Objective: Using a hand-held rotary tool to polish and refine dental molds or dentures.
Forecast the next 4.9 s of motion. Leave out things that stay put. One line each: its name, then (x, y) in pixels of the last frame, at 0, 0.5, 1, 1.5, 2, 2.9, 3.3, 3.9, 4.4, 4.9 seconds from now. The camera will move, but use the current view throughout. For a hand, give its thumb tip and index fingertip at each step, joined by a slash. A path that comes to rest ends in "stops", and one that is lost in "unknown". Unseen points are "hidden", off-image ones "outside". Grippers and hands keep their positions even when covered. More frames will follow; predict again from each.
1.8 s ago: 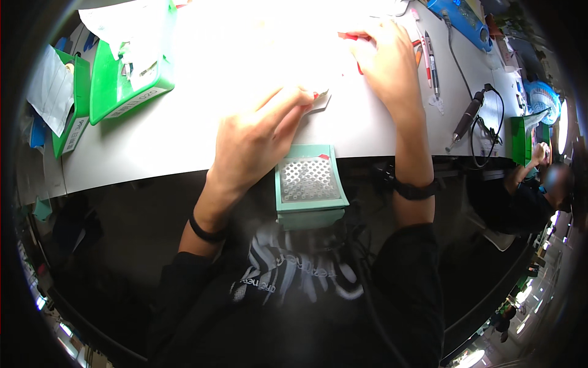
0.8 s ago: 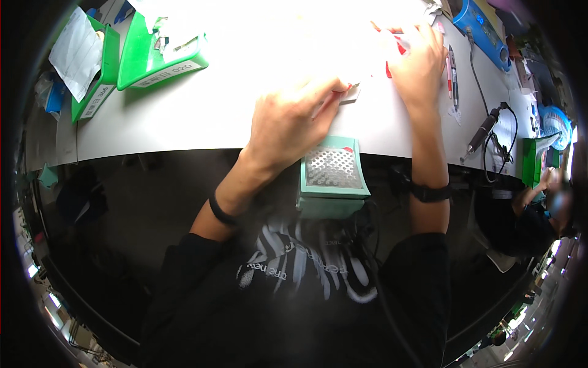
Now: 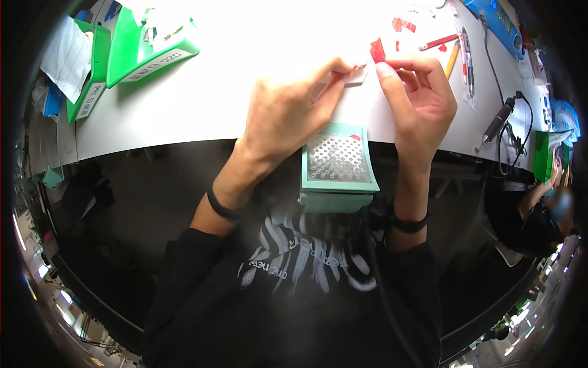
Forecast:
black rotary handpiece: (499, 120) (499, 120) (499, 120) (499, 120) (499, 120) (499, 120) (499, 120) (499, 120) (504, 118) (516, 131)
red articulating paper: (378, 51) (356, 61) (350, 63) (353, 68) (349, 66) (350, 66) (351, 65) (380, 74) stops
white plaster dental model: (356, 75) (345, 76) (343, 76) (343, 78) (342, 78) (342, 76) hidden hidden hidden hidden
small dental crown: hidden hidden hidden hidden hidden hidden hidden (329, 90) (342, 87) (342, 87)
left hand: (342, 83)/(346, 73) (334, 80)/(338, 67) (332, 81)/(336, 68) (335, 77)/(337, 68) (328, 83)/(332, 71) (333, 78)/(334, 68) (325, 78)/(328, 68) (315, 103)/(319, 82) (316, 95)/(321, 72) (327, 107)/(333, 82)
right hand: (383, 70)/(391, 61) (363, 83)/(379, 56) (359, 80)/(375, 53) (360, 78)/(379, 61) (358, 87)/(369, 67) (358, 87)/(367, 81) (361, 102)/(369, 95) (463, 84)/(466, 71) (508, 108)/(506, 115) (527, 118)/(535, 113)

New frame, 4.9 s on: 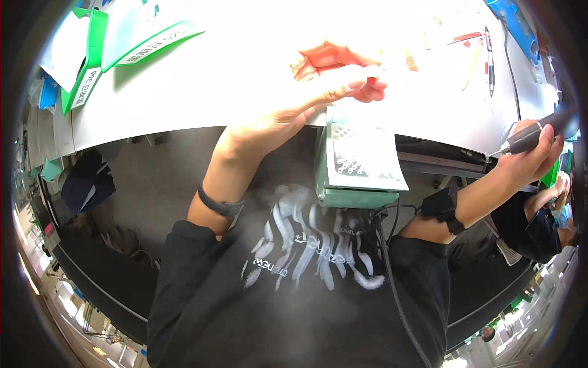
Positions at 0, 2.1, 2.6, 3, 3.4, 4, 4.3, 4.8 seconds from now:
black rotary handpiece: (533, 136) (444, 103) (444, 103) (447, 102) (445, 102) (447, 100) (459, 103) (525, 132)
small dental crown: (374, 73) (389, 91) (387, 91) (387, 90) (386, 90) (386, 88) (390, 90) hidden
left hand: (356, 93)/(362, 66) (366, 96)/(366, 79) (364, 95)/(366, 81) (367, 92)/(370, 85) (365, 92)/(369, 84) (363, 91)/(365, 82) (375, 103)/(382, 88) (361, 75)/(364, 55)
right hand: (545, 125)/(552, 121) (473, 104)/(445, 75) (469, 103)/(445, 77) (471, 103)/(440, 75) (468, 104)/(442, 78) (468, 100)/(441, 74) (482, 108)/(455, 78) (524, 120)/(519, 127)

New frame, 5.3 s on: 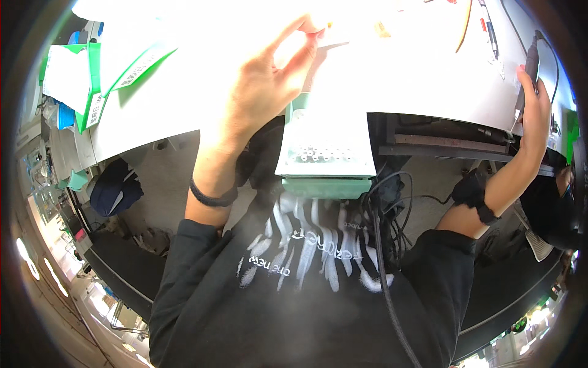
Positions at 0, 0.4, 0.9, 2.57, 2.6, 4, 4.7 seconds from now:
black rotary handpiece: (528, 81) (522, 64) stops
red articulating paper: (382, 30) (382, 30) hidden hidden hidden (398, 20) (356, 8)
white plaster dental model: (334, 37) (334, 37) (344, 40) (342, 48) (342, 48) (305, 47) (322, 66)
left hand: (321, 45)/(319, 27) (305, 50)/(309, 34) (297, 46)/(290, 9) (306, 69)/(303, 19) (305, 68)/(301, 19) (298, 50)/(319, 18) (316, 37)/(325, 2)
right hand: (522, 69)/(521, 75) (514, 54)/(523, 64) (334, 59)/(352, 19) (334, 60)/(351, 22) (333, 60)/(350, 18) (411, 35)/(410, 27) (373, 34)/(375, 20)

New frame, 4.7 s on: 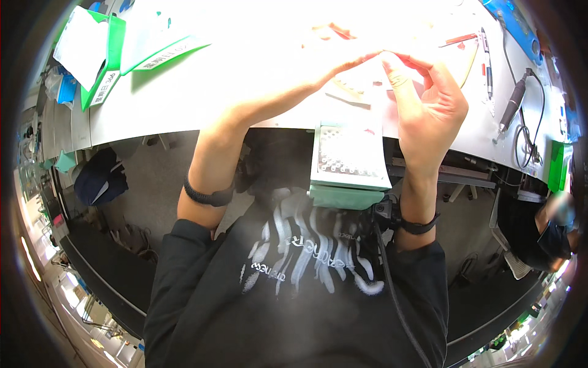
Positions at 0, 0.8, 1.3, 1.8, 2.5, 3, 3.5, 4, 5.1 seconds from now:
red articulating paper: (384, 44) (370, 42) (362, 43) (363, 45) (363, 47) (363, 48) (359, 48) (355, 49) (358, 52)
left hand: (344, 63)/(360, 34) (338, 70)/(355, 50) (352, 78)/(342, 57) (347, 53)/(340, 46) (353, 72)/(347, 54) (343, 70)/(327, 63) (347, 54)/(331, 48) (346, 52)/(329, 50) (339, 54)/(334, 46)
right hand: (393, 69)/(397, 58) (380, 75)/(391, 65) (368, 66)/(379, 63) (366, 67)/(378, 70) (361, 70)/(372, 71) (362, 64)/(371, 71) (362, 72)/(373, 73) (364, 67)/(370, 65) (362, 73)/(374, 80)

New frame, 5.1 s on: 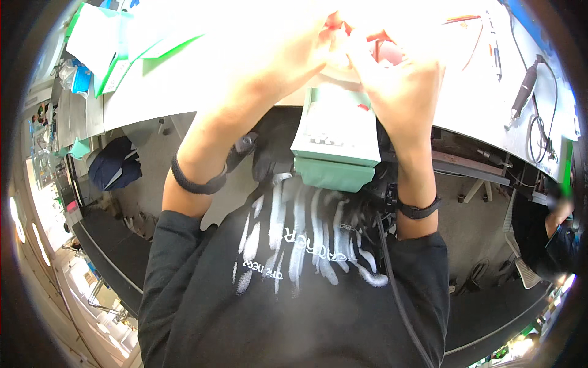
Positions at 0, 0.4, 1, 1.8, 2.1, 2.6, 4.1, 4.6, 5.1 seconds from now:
black rotary handpiece: (524, 91) (524, 91) (524, 91) (494, 89) (459, 83) (450, 86) stops
red articulating paper: (348, 29) (346, 28) (430, 35) stops
left hand: (331, 33)/(329, 27) (318, 36)/(316, 35) (342, 69)/(350, 62) (368, 78)/(382, 74) (363, 79)/(377, 78) (365, 87)/(379, 81) (360, 91)/(372, 84) stops
right hand: (354, 49)/(367, 56) (366, 62)/(369, 61) (503, 72)/(504, 67) (526, 97)/(497, 70) (482, 94)/(450, 60) (471, 90)/(443, 67) (465, 83)/(434, 64) stops

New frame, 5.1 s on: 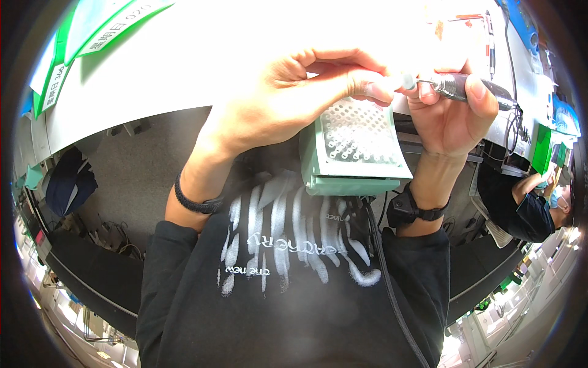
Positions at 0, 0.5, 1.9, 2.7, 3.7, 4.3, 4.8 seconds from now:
black rotary handpiece: (461, 87) (478, 97) (507, 88) (516, 102) stops
white plaster dental model: hidden hidden (327, 24) (419, 17) (357, 37) (349, 42) (353, 38)
left hand: (369, 86)/(382, 79) (346, 60)/(359, 51) (257, 40)/(271, 13) (304, 31)/(312, 6) (306, 45)/outside (327, 67)/outside (319, 72)/outside
right hand: (473, 87)/(446, 65) (508, 100)/(477, 80) (499, 82)/(511, 88) (381, 46)/(392, 27) (346, 50)/(396, 19) (349, 53)/(377, 16) (345, 52)/(388, 17)

